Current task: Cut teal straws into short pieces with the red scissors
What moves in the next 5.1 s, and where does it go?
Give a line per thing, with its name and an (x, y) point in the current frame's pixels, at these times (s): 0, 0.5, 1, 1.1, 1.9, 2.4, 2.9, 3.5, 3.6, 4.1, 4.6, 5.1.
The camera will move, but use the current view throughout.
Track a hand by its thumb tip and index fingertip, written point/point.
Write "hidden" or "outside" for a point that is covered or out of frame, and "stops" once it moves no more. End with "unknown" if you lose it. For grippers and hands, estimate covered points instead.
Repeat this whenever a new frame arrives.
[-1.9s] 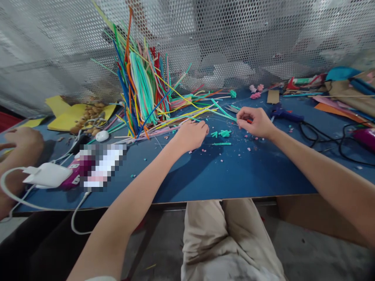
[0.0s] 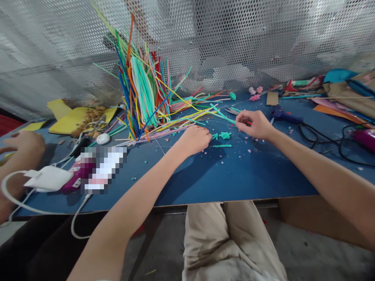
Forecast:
left hand: (206, 141)/(205, 142) (205, 139)/(205, 142) (207, 140)/(205, 142) (207, 141)/(205, 142) (207, 141)/(206, 142) (207, 141)/(206, 141) (208, 140)/(207, 140) (201, 131)/(200, 130) (201, 131)/(202, 129) (201, 134)/(204, 133) (208, 139)/(210, 138) (210, 139)/(212, 138)

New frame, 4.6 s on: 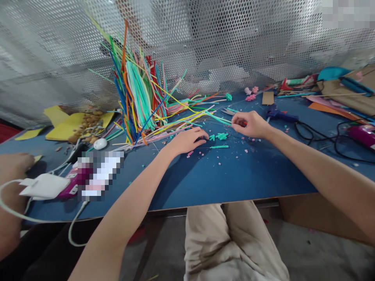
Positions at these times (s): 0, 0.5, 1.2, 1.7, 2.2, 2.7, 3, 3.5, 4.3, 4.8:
long teal pipe cleaner: (219, 118) (219, 118) (218, 118) (219, 117) (219, 115) (218, 117) (216, 111) (201, 117) (187, 110) (193, 110)
left hand: (206, 141)/(207, 140) (207, 141)/(209, 140) (200, 135)/(201, 133) (195, 130)/(194, 130) (192, 131)/(192, 131) (191, 132)/(191, 132) (190, 125)/(194, 125) (216, 130)/(216, 125) (204, 121)/(204, 125) (206, 124)/(207, 126)
right hand: (234, 127)/(235, 127) (234, 127)/(235, 127) (234, 127)/(235, 128) (234, 126)/(235, 126) (234, 124)/(235, 124) (234, 127)/(235, 127) (230, 124)/(232, 124) (217, 126)/(222, 126) (222, 136)/(219, 135) (221, 133)/(220, 134)

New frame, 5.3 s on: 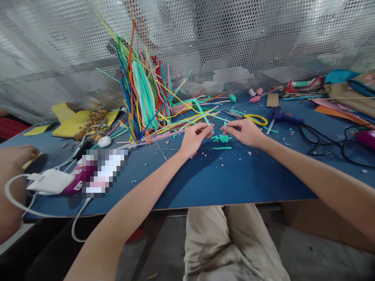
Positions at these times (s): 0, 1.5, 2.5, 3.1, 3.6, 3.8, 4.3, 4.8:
red and yellow handled scissors: (245, 117) (245, 117) (245, 117) (244, 118) (244, 107) (243, 103) (229, 122) (222, 131)
long teal pipe cleaner: (203, 113) (233, 108) (216, 107) (210, 103) (208, 102) (207, 102) (199, 98) (218, 106)
short teal pipe cleaner piece: (225, 125) (224, 129) (214, 125) (209, 121) (206, 121) (206, 119) (201, 115) (210, 124)
left hand: (213, 128)/(214, 127) (224, 136)/(223, 137) (217, 128)/(217, 130) (212, 123)/(212, 126) (209, 123)/(211, 125) (209, 122)/(210, 124) (203, 118)/(205, 119) (212, 127)/(211, 131)
right hand: (223, 130)/(224, 137) (226, 121)/(226, 125) (241, 125)/(240, 122) (243, 123)/(250, 117) (249, 113)/(252, 105) (249, 112)/(253, 107) (230, 135)/(235, 127) (227, 144)/(229, 137)

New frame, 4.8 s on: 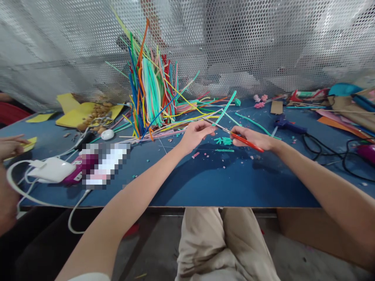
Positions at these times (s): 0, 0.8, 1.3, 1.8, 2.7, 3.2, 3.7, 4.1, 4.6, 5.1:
red and yellow handled scissors: (229, 132) (227, 133) (238, 113) (250, 120) stops
long teal pipe cleaner: (226, 108) (222, 110) (210, 128) (210, 128) (210, 128) (210, 128) (202, 117) (227, 108) (237, 112) (226, 119)
left hand: (217, 128)/(215, 132) (216, 128)/(215, 130) (218, 131)/(215, 136) (208, 128)/(211, 124) (199, 130)/(200, 129) (199, 130)/(199, 131) (198, 123)/(199, 123) (204, 124)/(203, 125) (221, 140)/(222, 141) (218, 136)/(220, 135)
right hand: (231, 146)/(232, 140) (229, 147)/(231, 141) (234, 127)/(241, 126) (247, 127)/(253, 124) (231, 132)/(227, 131) (228, 128)/(223, 128) (209, 119)/(209, 122) (234, 117)/(231, 117) (242, 121)/(243, 121) (228, 127)/(229, 127)

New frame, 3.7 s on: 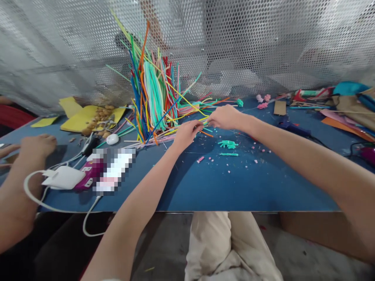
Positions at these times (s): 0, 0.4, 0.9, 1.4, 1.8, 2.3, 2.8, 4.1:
long teal pipe cleaner: (208, 125) (234, 117) (245, 124) (232, 128) (237, 129) (234, 125) (230, 126) (223, 124)
short teal pipe cleaner piece: hidden hidden (227, 143) (223, 139) (223, 135) (225, 134) (227, 138) (219, 133)
left hand: (202, 128)/(203, 127) (208, 129)/(207, 129) (225, 144)/(226, 145) (223, 140)/(225, 139) (223, 135)/(224, 137) (225, 134)/(226, 136) (229, 141)/(231, 142) (223, 135)/(225, 137)
right hand: (213, 123)/(212, 126) (238, 122)/(235, 121) (247, 127)/(248, 126) (233, 132)/(233, 131) (228, 134)/(227, 133) (227, 133)/(227, 133) (228, 136)/(227, 134) (248, 126)/(252, 120)

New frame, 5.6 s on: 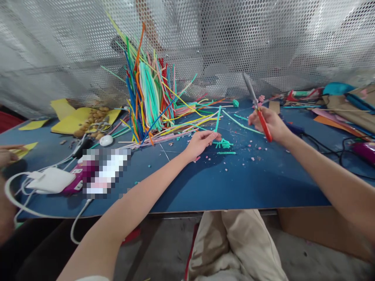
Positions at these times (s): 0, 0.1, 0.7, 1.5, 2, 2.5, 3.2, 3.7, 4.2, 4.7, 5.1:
red and yellow handled scissors: hidden hidden (254, 125) (253, 118) (252, 120) (250, 120) (249, 121) (248, 120) (245, 122) stops
long teal pipe cleaner: (218, 120) (219, 121) (230, 124) (235, 130) (236, 129) (235, 125) (234, 126) (233, 127) stops
short teal pipe cleaner piece: (216, 131) (217, 132) (223, 136) (224, 141) (227, 140) (226, 136) (226, 137) stops
left hand: (218, 134)/(222, 137) (219, 134)/(222, 137) (223, 141)/(223, 140) (224, 141)/(227, 142) (228, 142)/(227, 150) (226, 138)/(226, 144) (228, 140)/(227, 147) (226, 139)/(228, 149) (228, 140)/(226, 133) (229, 142)/(226, 135) (229, 143)/(220, 126)

